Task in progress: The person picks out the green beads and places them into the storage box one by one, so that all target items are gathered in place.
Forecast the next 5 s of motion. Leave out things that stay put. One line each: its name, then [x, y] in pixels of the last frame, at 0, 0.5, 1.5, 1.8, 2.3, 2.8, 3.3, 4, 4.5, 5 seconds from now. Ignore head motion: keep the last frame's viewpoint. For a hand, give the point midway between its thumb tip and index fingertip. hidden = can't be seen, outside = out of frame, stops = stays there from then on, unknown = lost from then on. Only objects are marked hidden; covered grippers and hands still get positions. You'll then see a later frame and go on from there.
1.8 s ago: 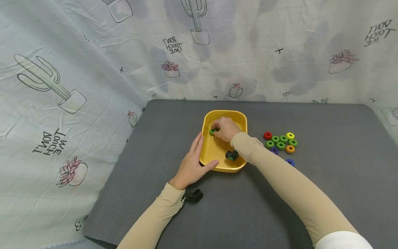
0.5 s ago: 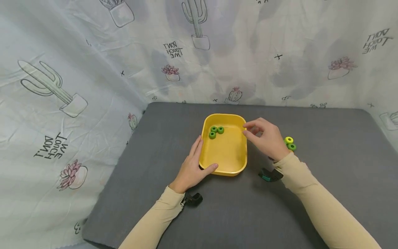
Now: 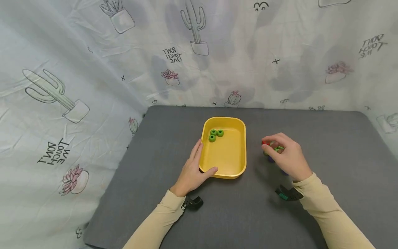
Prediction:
right hand: [262, 144] [282, 135] [293, 135] [295, 139] [293, 148] [290, 152] [289, 152] [292, 150] [291, 147] [287, 145]

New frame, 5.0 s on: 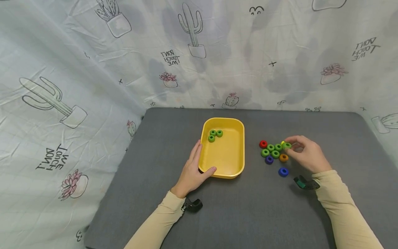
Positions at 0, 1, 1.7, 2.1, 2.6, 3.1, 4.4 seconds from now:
green ring bead: [287, 146] [255, 137] [236, 134] [226, 133] [220, 133] [219, 136] [218, 139]
right hand: [284, 147] [253, 138] [233, 136] [223, 135] [217, 135] [216, 137] [215, 138]

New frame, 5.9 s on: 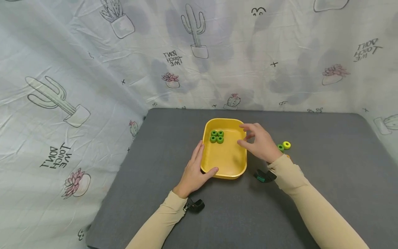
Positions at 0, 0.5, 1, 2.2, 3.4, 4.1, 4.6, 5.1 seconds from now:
right hand: [238, 135] [252, 140] [269, 140] [279, 151] [275, 157] [275, 157] [276, 153] [275, 153]

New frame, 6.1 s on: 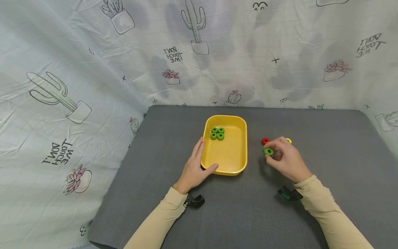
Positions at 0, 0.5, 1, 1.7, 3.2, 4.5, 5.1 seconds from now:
green ring bead: [268, 151] [260, 148] [253, 146] [243, 141] [217, 135] [214, 140] [214, 141]
right hand: [265, 153] [256, 150] [250, 148] [240, 143] [213, 137] [210, 142] [209, 142]

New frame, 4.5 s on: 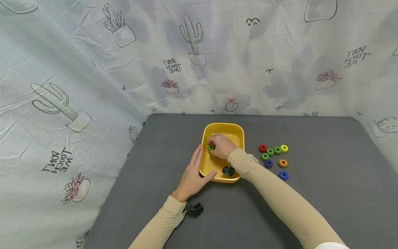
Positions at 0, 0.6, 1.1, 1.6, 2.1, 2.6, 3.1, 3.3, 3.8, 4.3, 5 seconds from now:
right hand: [207, 149] [207, 149] [210, 145] [219, 141] [232, 142] [250, 144] [260, 148] [262, 150] [263, 153] [262, 156] [259, 159]

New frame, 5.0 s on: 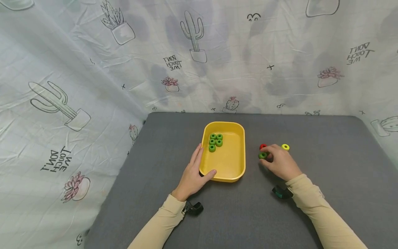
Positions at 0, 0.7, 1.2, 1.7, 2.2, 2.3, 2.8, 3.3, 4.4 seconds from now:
green ring bead: [262, 156] [260, 157] [259, 155] [255, 153] [242, 148] [238, 147] [227, 141] [221, 139] [219, 147]
right hand: [260, 158] [258, 159] [257, 157] [251, 154] [238, 150] [236, 149] [225, 142] [218, 141] [216, 148]

